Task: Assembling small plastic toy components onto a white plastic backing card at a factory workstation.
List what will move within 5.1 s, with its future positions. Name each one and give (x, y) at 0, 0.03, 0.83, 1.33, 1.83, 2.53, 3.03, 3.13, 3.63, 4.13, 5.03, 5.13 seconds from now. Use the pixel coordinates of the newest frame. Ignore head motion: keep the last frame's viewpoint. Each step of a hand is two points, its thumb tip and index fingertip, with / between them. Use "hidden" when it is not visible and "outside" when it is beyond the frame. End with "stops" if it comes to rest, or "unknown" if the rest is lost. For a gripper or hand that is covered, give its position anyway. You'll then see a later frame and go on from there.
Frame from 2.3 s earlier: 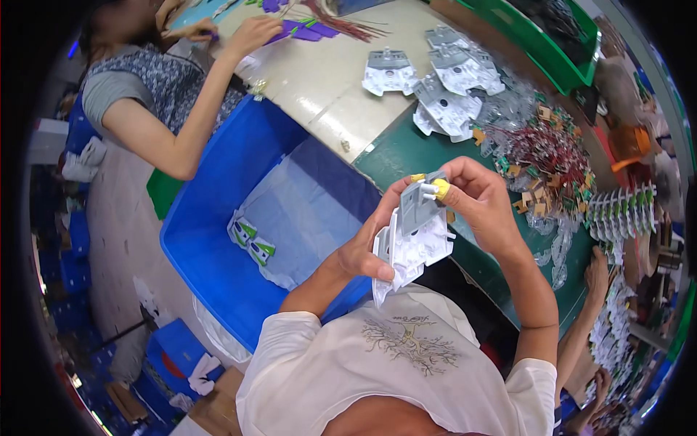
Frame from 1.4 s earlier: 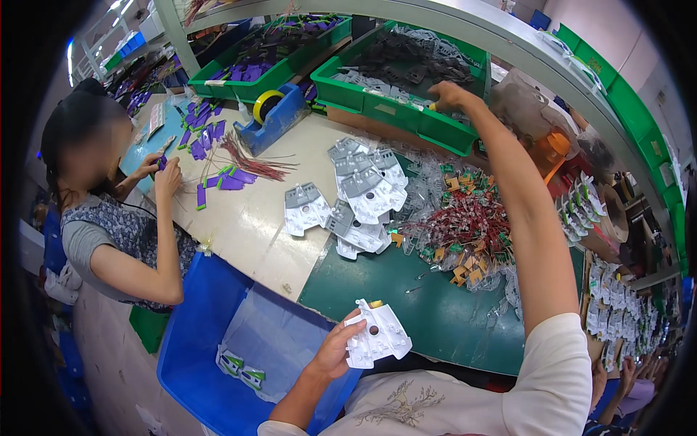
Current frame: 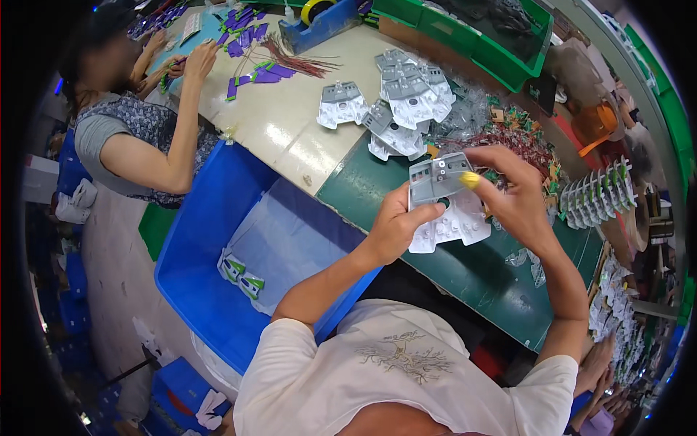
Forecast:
white plastic toy shell: (449, 216) (448, 217) (457, 120) stops
grey plastic panel: (439, 178) (437, 180) (445, 102) stops
white toy shell with green trim: (231, 268) (231, 268) (231, 268) (231, 268) (231, 268) (231, 268) (224, 255) (227, 260) (271, 234) (387, 246) (420, 139) (420, 139)
grey plastic panel: hidden hidden hidden hidden hidden (572, 113) (557, 133) (553, 138) (455, 211) (404, 218) (412, 119) (412, 119)
white toy shell with green trim: (251, 286) (251, 286) (251, 286) (251, 286) (229, 283) (233, 282) (235, 270) (235, 266) (242, 232) (349, 247) (392, 223) (403, 235)
left hand: (438, 210)/(446, 187) (438, 211)/(446, 188) (312, 220)/(317, 206) (291, 259)/(282, 258) (262, 277)/(238, 289) (261, 278)/(239, 288) (247, 257)/(225, 265) (247, 262)/(226, 271) (289, 260)/(289, 219) (360, 255)/(411, 221) (378, 217)/(415, 215) (393, 228)/(416, 227)
right hand: (472, 181)/(472, 161) (465, 180)/(464, 163) (487, 31)/(487, 25) (568, 44)/(557, 34) (583, 60)/(580, 56) (580, 115)/(573, 104) (567, 162)/(566, 140) (553, 174)/(555, 146) (468, 205)/(464, 199) (426, 211)/(423, 207) (470, 8)/(465, 4) (465, 13)/(456, 9)

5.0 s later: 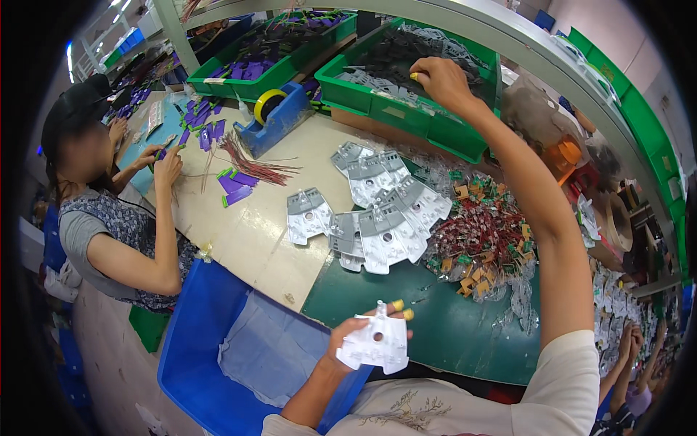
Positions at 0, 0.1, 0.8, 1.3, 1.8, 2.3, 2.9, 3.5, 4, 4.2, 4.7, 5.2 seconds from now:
white toy shell with green trim: (376, 342) (389, 342) (403, 324) (445, 353) (451, 356) (463, 355) stops
grey plastic panel: hidden hidden (444, 157) (444, 325) (451, 334) (463, 333) stops
small circuit board with red wires: hidden hidden hidden hidden hidden hidden (490, 269) (479, 284) (489, 323) (493, 336) (485, 350) (477, 360)
tangle of red wires and circuit boards: (479, 231) (479, 231) (479, 231) (479, 231) (479, 231) (479, 231) (505, 215) (501, 228) (494, 247) stops
left hand: (363, 322)/(399, 306) (379, 325)/(402, 314) (398, 322)/(400, 304) (437, 346)/(441, 327) (440, 335)/(440, 329) (444, 326)/(446, 304) (488, 195)/(506, 172) (474, 241)/(487, 206) (457, 348)/(458, 335) (474, 344)/(473, 327) (478, 353)/(482, 346) (473, 367)/(476, 350)
right hand: (419, 75)/(413, 71) (414, 79)/(405, 75) (472, 164)/(464, 155) (462, 347)/(457, 337) (510, 291)/(512, 282) (541, 193)/(534, 192) (504, 281)/(499, 273) (508, 286)/(505, 279) (506, 329)/(505, 324) (507, 343)/(507, 338) (494, 352)/(487, 344) (481, 367)/(481, 361)

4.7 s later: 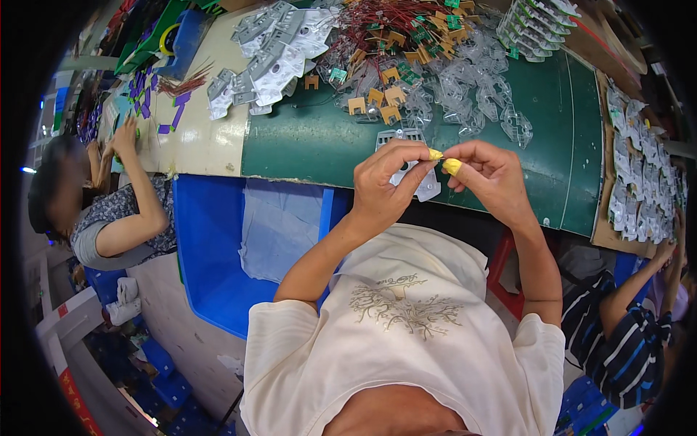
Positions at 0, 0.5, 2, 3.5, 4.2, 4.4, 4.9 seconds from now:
grey plastic panel: (400, 138) (400, 138) (400, 156) (406, 157) (409, 156) (406, 154) (423, 159)
small circuit board with red wires: (441, 161) (432, 176) (433, 163) (419, 165) (435, 178) (428, 192) (410, 197)
clear plastic cover: hidden (382, 114) (368, 105) (405, 154) (409, 153) (405, 152) (423, 157)
left hand: (430, 165)/(428, 154) (429, 187)/(426, 162) (363, 115)/(371, 98) (402, 180)/(407, 165) (404, 177)/(421, 142) (406, 178)/(417, 138) (404, 169)/(418, 133)
right hand: (457, 165)/(445, 153) (442, 187)/(438, 177) (435, 177)/(423, 166) (431, 169)/(430, 163) (456, 187)/(440, 177) (442, 199)/(432, 189) (457, 195)/(460, 180)

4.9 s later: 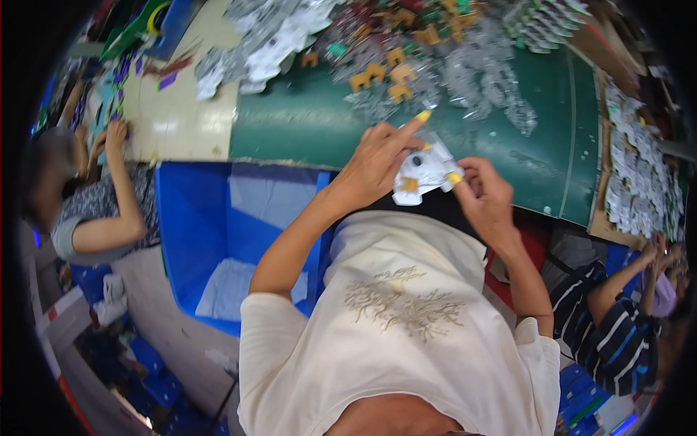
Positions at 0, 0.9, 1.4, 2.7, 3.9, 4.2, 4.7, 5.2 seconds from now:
white toy shell with green trim: (423, 170) (567, 112) hidden (569, 115) stops
grey plastic panel: (429, 144) (563, 97) hidden (567, 97) stops
clear plastic cover: (429, 142) (563, 96) hidden (567, 96) stops
small circuit board with red wires: hidden hidden hidden hidden (477, 112) (445, 214) (460, 141) (438, 149)
right hand: (457, 183)/(460, 168) (585, 136)/(588, 131) (545, 104)/(540, 80) unknown

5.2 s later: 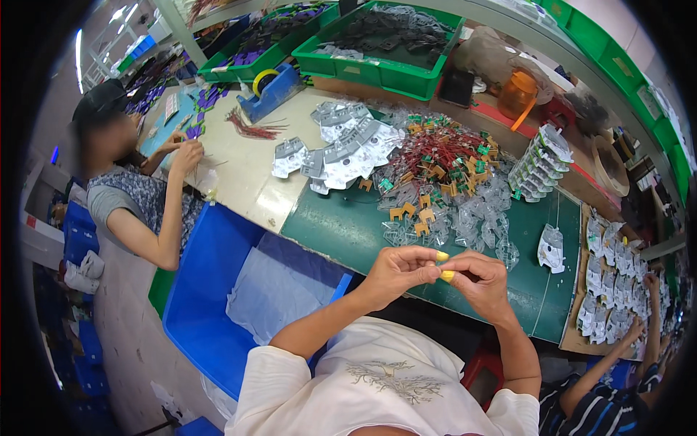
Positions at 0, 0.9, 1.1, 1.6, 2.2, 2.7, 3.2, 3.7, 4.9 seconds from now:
white toy shell with green trim: (347, 165) (347, 165) (347, 165) (347, 165) (414, 285) (408, 288) (418, 286) stops
grey plastic panel: (341, 148) (341, 148) (341, 148) (341, 148) (413, 263) (413, 266) (421, 264) (426, 265) (433, 265)
small circuit board with red wires: (443, 267) (451, 275) (442, 276) (431, 263) (426, 276) (465, 274) (473, 284) (471, 276) (481, 273)
clear plastic cover: hidden hidden hidden (401, 232) (401, 232) (401, 232) (415, 261) (427, 264) (433, 263)
left hand: (436, 274)/(442, 260) (421, 408)/(465, 381) (419, 359)/(443, 318) (363, 192)/(356, 165) (399, 302)/(406, 291) (395, 270)/(401, 258) (395, 274)/(401, 263) (409, 283)/(419, 276) (415, 278)/(433, 256)
right hand: (446, 276)/(444, 270) (459, 277)/(458, 271) (452, 278)/(452, 272) (444, 260)/(441, 259) (440, 280)/(439, 274) (425, 289)/(422, 282) (438, 288)/(429, 276) (437, 280)/(434, 273) (443, 284)/(443, 280)

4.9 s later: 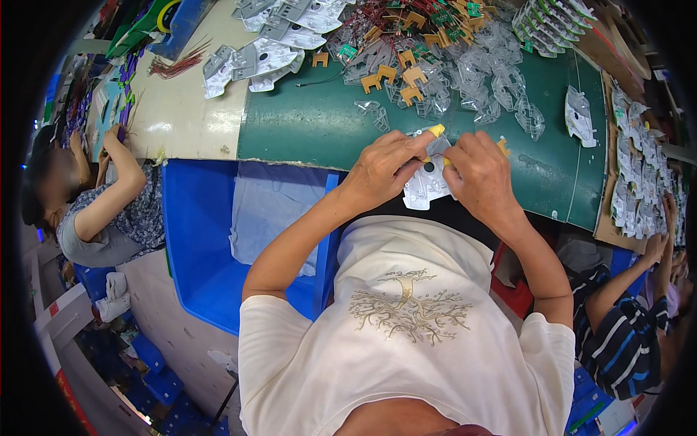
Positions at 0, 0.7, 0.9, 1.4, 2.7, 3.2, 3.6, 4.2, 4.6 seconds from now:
white toy shell with green trim: (428, 174) (432, 171) (431, 172) (431, 178) (434, 182) (454, 173) (584, 140) (603, 113) hidden
grey plastic panel: (436, 144) (438, 142) (438, 143) (430, 144) (430, 148) (464, 148) (584, 115) (604, 93) hidden
small circuit board with red wires: (502, 147) (502, 149) (502, 161) (455, 189) (432, 190) (418, 187) hidden hidden hidden
clear plastic cover: (435, 141) (434, 139) (435, 139) (429, 139) (429, 144) (462, 145) (582, 112) (603, 92) hidden
left hand: (416, 164)/(433, 131) (418, 166)/(440, 136) (418, 167)/(437, 135) (418, 167)/(447, 138) (421, 169)/(445, 137) (416, 158)/(443, 131) (482, 300)/(524, 231) unknown
right hand: (454, 166)/(453, 160) (448, 162)/(453, 162) (447, 175)/(450, 171) (472, 193)/(456, 179) (462, 194)/(459, 186) (478, 189)/(483, 176) (575, 165)/(580, 163) (597, 130)/(603, 128) outside

